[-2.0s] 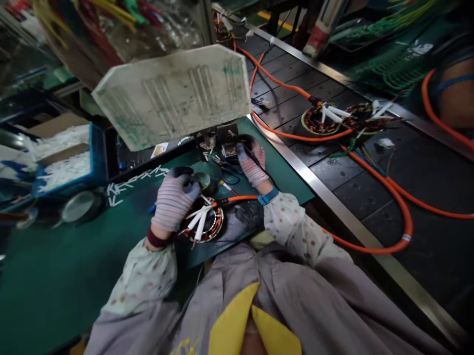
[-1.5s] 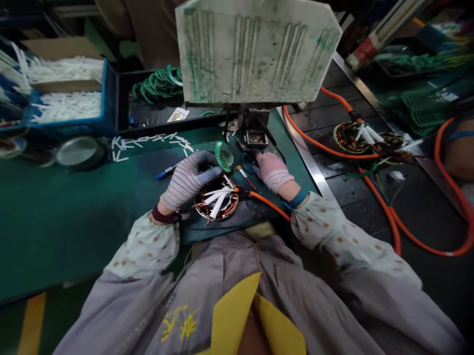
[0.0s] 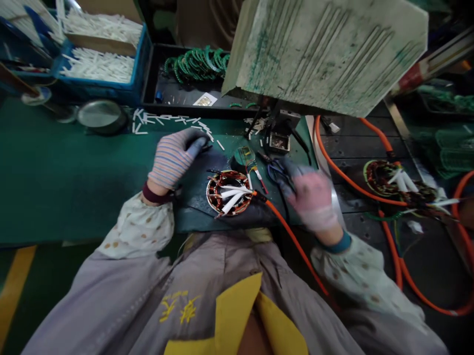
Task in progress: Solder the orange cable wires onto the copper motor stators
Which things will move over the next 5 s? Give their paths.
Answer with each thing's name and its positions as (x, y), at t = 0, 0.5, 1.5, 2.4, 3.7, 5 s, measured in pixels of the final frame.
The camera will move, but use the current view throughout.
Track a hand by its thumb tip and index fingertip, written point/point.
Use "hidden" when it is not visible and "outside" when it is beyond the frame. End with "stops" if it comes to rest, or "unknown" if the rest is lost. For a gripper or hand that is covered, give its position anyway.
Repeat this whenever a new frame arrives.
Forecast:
copper stator with orange cable: (229, 193) (238, 202) (235, 199) (380, 219) hidden hidden
blue and black marker pen: (203, 148) (201, 173) (202, 177) (211, 164) (240, 196) (237, 193)
blue marker cap: (159, 97) (159, 97) (159, 97) hidden hidden (170, 156)
left hand: (206, 142)/(209, 143) (202, 173)/(211, 166) (195, 174)/(203, 176) (207, 169)/(207, 158) (176, 70)/(175, 88) (170, 148)/(177, 155)
right hand: (280, 189)/(275, 181) (242, 215)/(231, 213) (240, 209)/(224, 201) (366, 210)/(366, 223) (241, 207)/(239, 198) (239, 202)/(235, 191)

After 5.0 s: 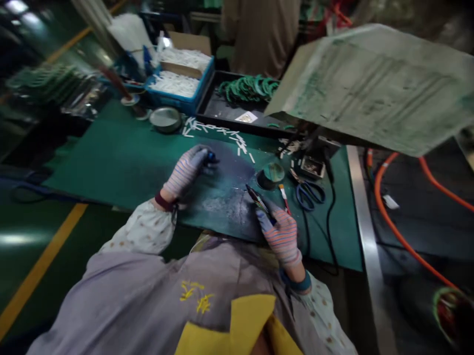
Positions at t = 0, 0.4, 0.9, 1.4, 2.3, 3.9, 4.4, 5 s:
blue and black marker pen: (259, 202) (223, 163) (201, 124) (199, 119) (197, 109) (220, 184) (168, 154) (168, 154)
blue marker cap: (210, 156) hidden hidden hidden hidden (209, 172) (194, 157) (182, 145)
round metal tin lid: (164, 117) (163, 120) (154, 116) (155, 114) (163, 120) (164, 114) stops
left hand: (211, 150)/(213, 157) (163, 132)/(163, 127) (155, 130)/(156, 128) (154, 130)/(155, 127) (162, 132)/(164, 131) (215, 170)/(221, 162) (216, 145)/(219, 133) (229, 138)/(230, 134)
right hand: (259, 212)/(257, 201) (222, 171)/(221, 162) (191, 128)/(194, 123) (174, 118)/(176, 118) (183, 117)/(190, 116) (223, 194)/(225, 205) (285, 191)/(286, 183) (284, 180)/(286, 177)

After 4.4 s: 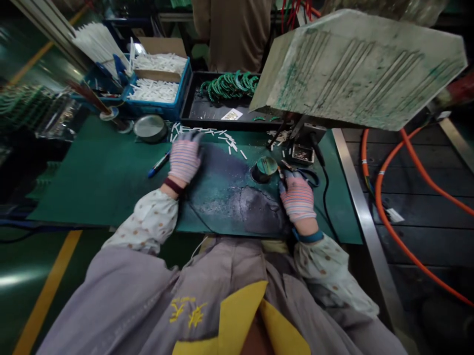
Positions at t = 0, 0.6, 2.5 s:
blue marker cap: (187, 165) (172, 154) hidden
left hand: (207, 149)/(208, 136) (218, 140)/(219, 135) unknown
right hand: (281, 183)/(281, 175) (279, 173)/(280, 170) (276, 171)/(272, 169)

